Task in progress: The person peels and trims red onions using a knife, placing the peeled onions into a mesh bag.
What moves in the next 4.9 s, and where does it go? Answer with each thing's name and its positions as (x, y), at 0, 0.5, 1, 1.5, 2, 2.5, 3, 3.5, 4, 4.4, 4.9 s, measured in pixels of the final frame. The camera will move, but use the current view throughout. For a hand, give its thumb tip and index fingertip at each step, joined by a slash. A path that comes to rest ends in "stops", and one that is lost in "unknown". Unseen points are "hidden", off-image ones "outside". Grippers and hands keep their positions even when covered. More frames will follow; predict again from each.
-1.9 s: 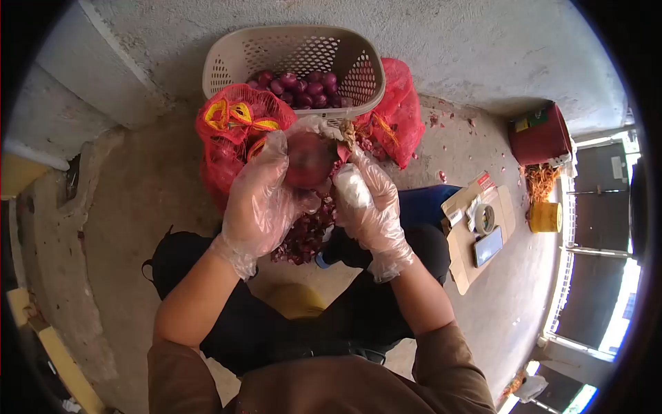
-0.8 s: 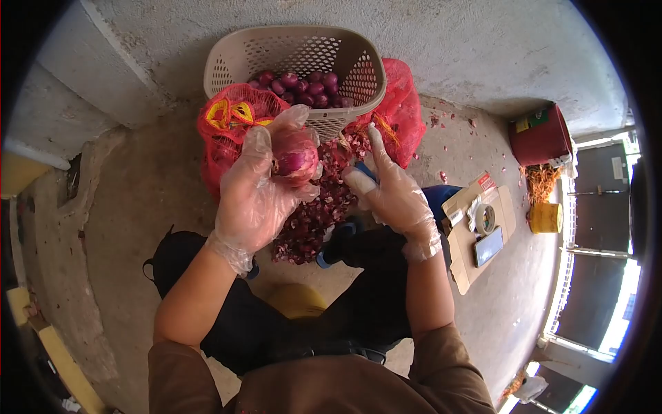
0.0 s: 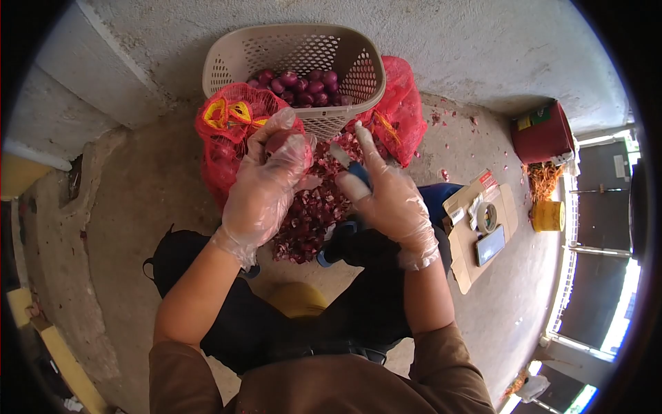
red onion: (289, 150) (301, 155) (302, 160) (299, 166) (293, 159) (299, 175) (299, 176) (299, 173) (302, 170) (304, 159) (296, 154)
small blue-handled knife: (353, 167) (330, 173) (333, 161) (332, 161) (348, 179) (330, 181) (341, 162) (337, 188) (344, 167) (339, 170) (362, 158)
left hand: (289, 152)/(292, 117) (280, 170)/(291, 115) (275, 172)/(286, 115) (280, 158)/(294, 116) (252, 138)/(304, 119) (254, 141)/(312, 130) (267, 149)/(309, 131) (292, 164)/(308, 120) (295, 178)/(301, 115) (295, 172)/(299, 110) (300, 182)/(289, 100)
right hand: (343, 181)/(367, 126) (326, 191)/(330, 132) (324, 185)/(325, 128) (326, 179)/(327, 132) (340, 194)/(339, 129) (327, 201)/(318, 138) (336, 183)/(334, 127) (333, 208)/(324, 146) (341, 185)/(333, 134) (336, 188)/(329, 134) (345, 177)/(350, 119)

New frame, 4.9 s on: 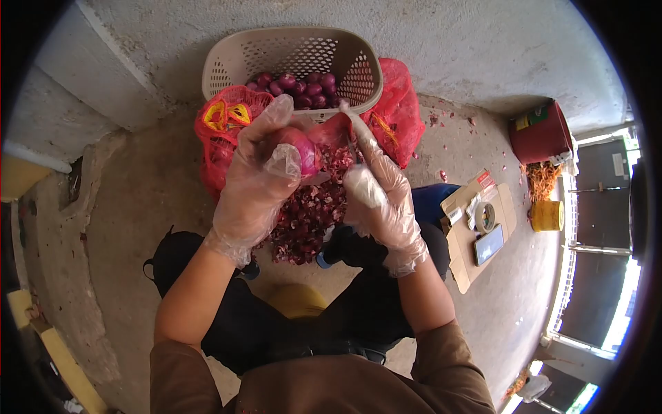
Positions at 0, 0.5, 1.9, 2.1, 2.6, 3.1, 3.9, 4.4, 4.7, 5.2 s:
small blue-handled knife: (358, 157) (331, 169) (331, 188) (329, 187) (329, 173) (333, 170) (335, 167) (354, 151) (334, 191) (344, 162)
left hand: (296, 180)/(286, 101) (298, 179)/(277, 107) (255, 140)/(282, 99) (275, 154)/(284, 104) (283, 157)/(292, 107) (282, 159)/(284, 107) (320, 196)/(303, 111) (292, 184)/(291, 106) (294, 180)/(279, 104) (298, 185)/(289, 109)
right hand: (341, 175)/(346, 119) (326, 192)/(325, 134) (327, 209)/(326, 137) (324, 206)/(321, 137) (326, 192)/(321, 136) (336, 188)/(325, 140) (337, 188)/(333, 131) (350, 171)/(354, 116) (321, 212)/(343, 126) (334, 186)/(337, 135)

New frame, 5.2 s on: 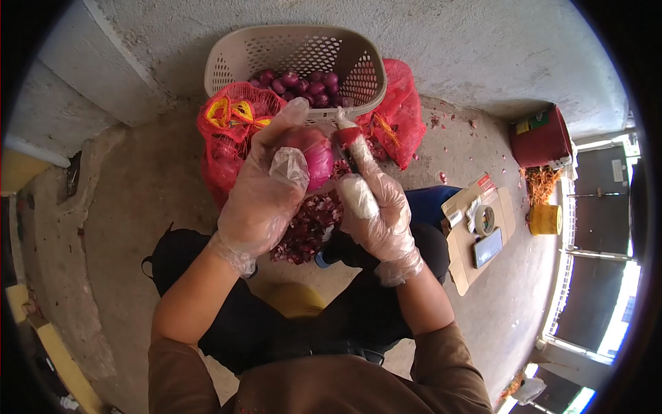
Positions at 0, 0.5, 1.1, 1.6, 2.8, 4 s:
red onion: (307, 156) (311, 153) (305, 165) (297, 155) (300, 160) (290, 155)
small blue-handled knife: (351, 162) (348, 181) (363, 156) (351, 187) (349, 173) (333, 172)
left hand: (306, 185)/(296, 106) (289, 165)/(302, 105) (280, 169)/(317, 137) (319, 186)/(302, 106) (321, 191)/(305, 113) (314, 175)/(290, 112)
right hand: (339, 186)/(344, 134) (342, 196)/(352, 132) (352, 173)/(356, 127) (342, 207)/(352, 122) (350, 188)/(335, 139) (328, 195)/(327, 135)

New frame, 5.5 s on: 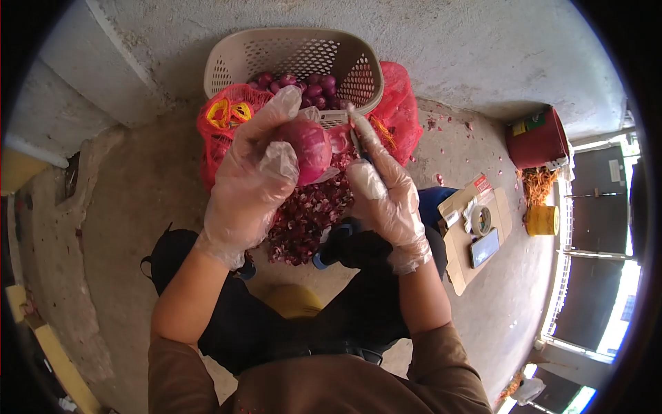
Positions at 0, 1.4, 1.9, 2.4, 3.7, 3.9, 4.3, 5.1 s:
red onion: (303, 151) (310, 158) (315, 158) (313, 166) (301, 175) (301, 174) (300, 158) (299, 166)
small blue-handled knife: (360, 151) (354, 185) (350, 163) (343, 172) (333, 170) (352, 165) (352, 182) (359, 166)
left hand: (297, 182)/(288, 100) (304, 187)/(284, 109) (300, 176)/(300, 105) (289, 161)/(314, 116) (316, 187)/(318, 129) (312, 190)/(322, 130) (322, 183)/(311, 120) (306, 191)/(308, 137)
right hand: (353, 168)/(361, 116) (342, 195)/(355, 120) (344, 184)/(346, 122) (339, 193)/(338, 136) (332, 192)/(327, 137) (344, 186)/(341, 134) (347, 196)/(355, 131) (344, 191)/(340, 135)

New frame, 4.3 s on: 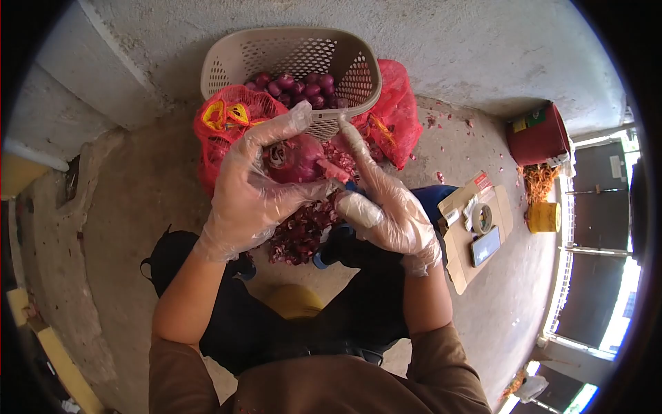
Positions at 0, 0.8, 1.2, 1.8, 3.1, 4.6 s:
red onion: (293, 159) (292, 168) (293, 169) (279, 168) (287, 172) (293, 165)
small blue-handled knife: (346, 182) (354, 167) (345, 190) (342, 165) (336, 171) (358, 159)
left hand: (316, 184)/(304, 121) (301, 193)/(300, 138) (304, 192)/(309, 137) (296, 194)/(280, 139) (278, 174)/(285, 112) (264, 158)/(299, 124)
right hand: (342, 197)/(349, 131) (339, 192)/(333, 135) (334, 210)/(331, 139) (335, 183)/(329, 133) (328, 187)/(326, 130) (349, 175)/(348, 128)

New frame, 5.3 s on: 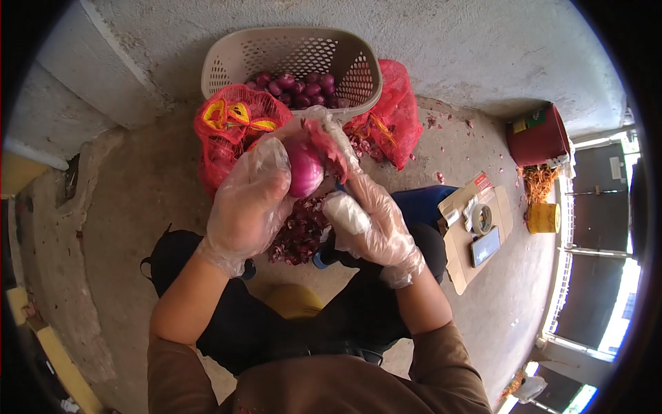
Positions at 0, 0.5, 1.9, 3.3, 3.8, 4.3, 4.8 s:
red onion: (300, 168) (305, 166) (308, 171) hidden (296, 193) (290, 83) (297, 75)
left hand: (284, 168)/(317, 119) (314, 185)/(317, 122) (291, 162)/(321, 125) (321, 223)/(320, 159) (308, 169)/(315, 165) (265, 92)/(265, 76) (270, 180)/(272, 168)
right hand: (329, 200)/(332, 136) (338, 203)/(347, 128) (336, 202)/(336, 137) (345, 203)/(357, 140) (349, 202)/(354, 148) (347, 201)/(351, 156) (340, 205)/(343, 161)

